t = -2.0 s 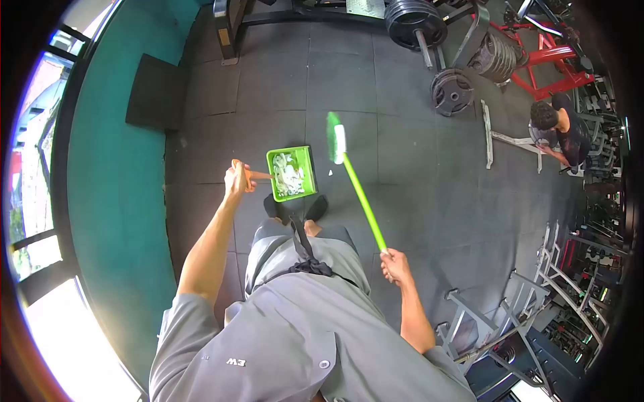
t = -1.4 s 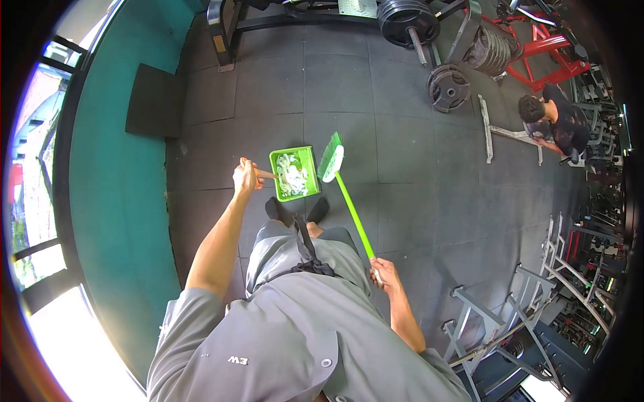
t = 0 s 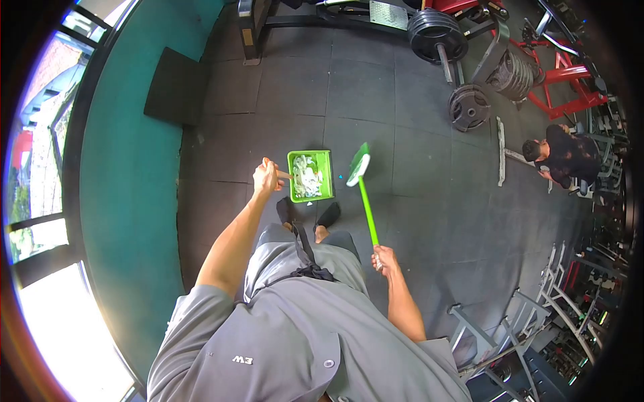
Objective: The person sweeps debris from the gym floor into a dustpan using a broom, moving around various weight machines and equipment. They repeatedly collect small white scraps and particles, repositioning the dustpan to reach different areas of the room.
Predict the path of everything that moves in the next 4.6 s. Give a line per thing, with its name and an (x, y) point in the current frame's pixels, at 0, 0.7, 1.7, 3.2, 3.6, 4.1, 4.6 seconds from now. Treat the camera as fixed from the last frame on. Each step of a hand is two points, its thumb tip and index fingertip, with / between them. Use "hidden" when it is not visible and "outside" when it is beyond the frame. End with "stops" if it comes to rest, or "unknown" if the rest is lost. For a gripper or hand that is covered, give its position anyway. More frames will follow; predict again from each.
green dustpan with orange handle: (308, 176) (269, 178) (236, 184) (232, 154) (273, 149) (344, 170) (427, 176)
green broom: (364, 196) (346, 208) (294, 223) (296, 186) (339, 182) (391, 230) (418, 263)
left hand: (271, 160)/(275, 167) (214, 159)/(221, 164) (213, 157)/(218, 162) (171, 190)/(175, 189) (192, 170)/(194, 168) (249, 113)/(251, 115) (388, 93)/(388, 97)
right hand: (374, 245)/(373, 248) (335, 284)/(333, 287) (282, 285)/(281, 288) (295, 245)/(295, 249) (324, 227)/(321, 233) (349, 260)/(342, 262) (383, 267)/(377, 265)

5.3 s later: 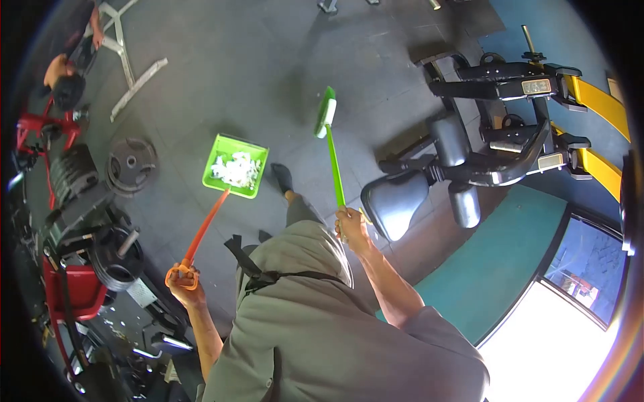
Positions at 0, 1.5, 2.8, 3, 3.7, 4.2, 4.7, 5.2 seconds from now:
green dustpan with orange handle: (234, 169) (410, 36) (393, 118) (360, 206) (395, 286) (419, 288) (435, 297) (444, 271)
green broom: (333, 151) (429, 108) (325, 198) (297, 261) (350, 316) (395, 325) (435, 313) (465, 257)
left hand: (174, 270)/(177, 262) outside (378, 55)/(376, 61) (370, 147)/(368, 152) (394, 258)/(394, 258) (417, 272)/(417, 271) (432, 306)/(430, 304) (440, 312)/(437, 310)
right hand: (338, 210)/(336, 213) (397, 109)/(394, 114) (260, 183)/(259, 193) (238, 244)/(237, 250) (317, 324)/(310, 324) (368, 349)/(364, 347) (413, 345)/(409, 348) (451, 286)/(446, 288)

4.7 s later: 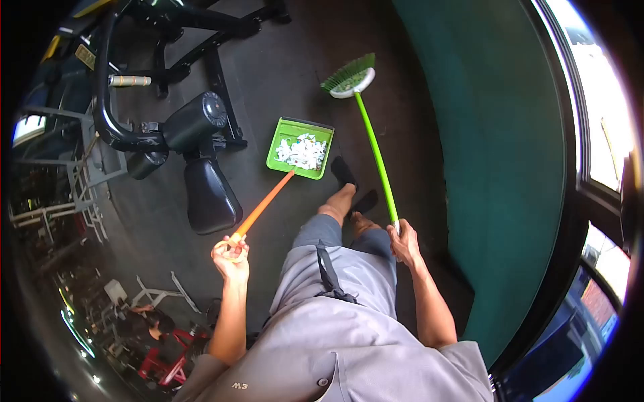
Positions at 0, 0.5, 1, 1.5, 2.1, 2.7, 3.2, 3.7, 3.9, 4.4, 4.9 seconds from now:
green dustpan with orange handle: (301, 150) (280, 106) (268, 101) (260, 109) (253, 133) (252, 249) (207, 271) (146, 236) (135, 218) (130, 194) (135, 185)
green broom: (370, 131) (280, 40) (248, 61) (255, 66) (274, 67) (242, 202) (175, 222) (149, 179) (154, 159) (159, 168) (162, 159)
left hand: (224, 243)/(228, 237) (230, 238)/(235, 232) (246, 217)/(250, 207) (254, 230)/(256, 218) (276, 256)/(276, 249) (312, 307)/(311, 303) (244, 324)/(244, 320) (164, 285)/(164, 281) (144, 259)/(147, 255) (127, 202)/(131, 201) (126, 186)/(131, 185)
right hand: (391, 225)/(394, 230) (328, 77)/(331, 87) (287, 84)/(293, 87) (308, 89)/(315, 90) (343, 67)/(351, 67) (281, 174)/(287, 161) (210, 211)/(207, 202) (176, 197)/(175, 189) (176, 183)/(177, 178) (171, 196)/(175, 196) (173, 184)/(177, 184)

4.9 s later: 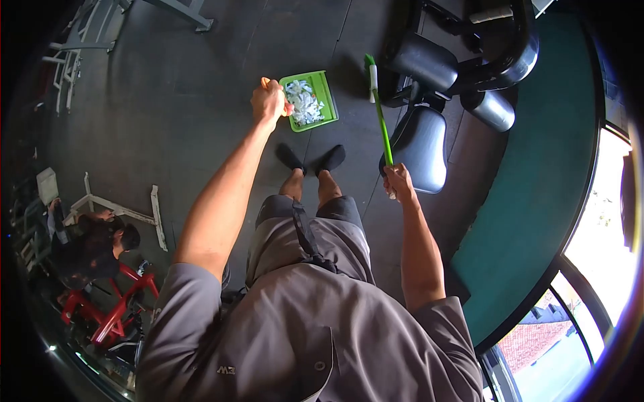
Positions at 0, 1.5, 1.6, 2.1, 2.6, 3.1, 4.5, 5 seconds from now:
green dustpan with orange handle: (307, 102) (315, 109) (308, 110) (306, 129) (334, 196) (366, 281) (351, 380) (341, 396)
green broom: (379, 113) (361, 147) (360, 146) (353, 226) (334, 285) (325, 312) (319, 346) (316, 352)
left hand: (275, 83)/(283, 89) (272, 83)/(276, 87) (259, 90)/(261, 93) (169, 113)/(178, 114) (261, 136)/(269, 140) (379, 264)/(379, 266) (384, 382)/(380, 381) (367, 401)/(364, 399)
right hand: (386, 166)/(389, 171) (368, 224)/(368, 229) (364, 244)/(366, 245) (325, 300)/(329, 300) (292, 309)/(288, 307) (293, 314)/(289, 313) (315, 345)/(316, 345) (314, 353)/(314, 353)

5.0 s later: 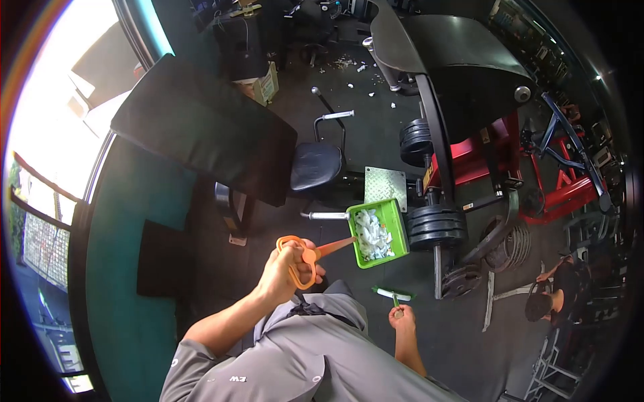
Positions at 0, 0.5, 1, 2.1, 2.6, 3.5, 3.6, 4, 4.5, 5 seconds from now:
green dustpan with orange handle: (376, 233) (373, 217) (383, 195) (351, 65) (315, 89) (296, 118) stops
green broom: (395, 300) (381, 282) (334, 273) (346, 256) (337, 242) (362, 233) (366, 222) (380, 177) (328, 96) (315, 67)
left hand: (298, 247)/(310, 248) (279, 162)/(289, 165) (265, 110)/(274, 116) (277, 29)/(284, 28) (284, 55)/(286, 56) (276, 69)/(276, 80) (270, 77)/(271, 87) (225, 96)/(224, 99) (265, 107)/(270, 93) (311, 91)/(321, 88)
right hand: (400, 304)/(401, 305) (383, 299)/(381, 299) (335, 299)/(332, 299) (343, 286)/(340, 284) (329, 276)/(325, 274) (328, 299)/(334, 306) (342, 295)/(354, 298) (384, 261)/(393, 261) (308, 142)/(321, 141) (289, 42)/(308, 30)

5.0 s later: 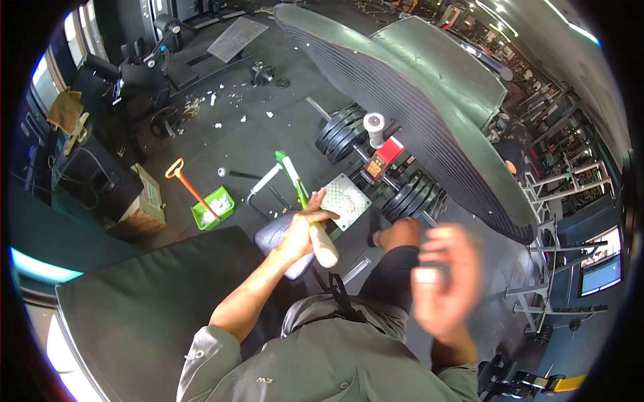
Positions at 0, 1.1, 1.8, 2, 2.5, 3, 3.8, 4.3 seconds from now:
green broom: (301, 193) (259, 115) (243, 157) (242, 159) (246, 186) stops
left hand: (325, 228)/(338, 218) (255, 110)/(270, 105) (230, 167)/(228, 170) (230, 173)/(229, 176) (232, 177)/(232, 185) (213, 336)/(187, 301) (210, 331)/(193, 299) outside/(309, 3)
right hand: (419, 267)/(443, 234) (353, 130)/(365, 127) (351, 124)/(363, 124) (350, 123)/(362, 124) (350, 123)/(362, 125) (364, 114)/(362, 125) (365, 111)/(363, 121) (369, 113)/(363, 124)

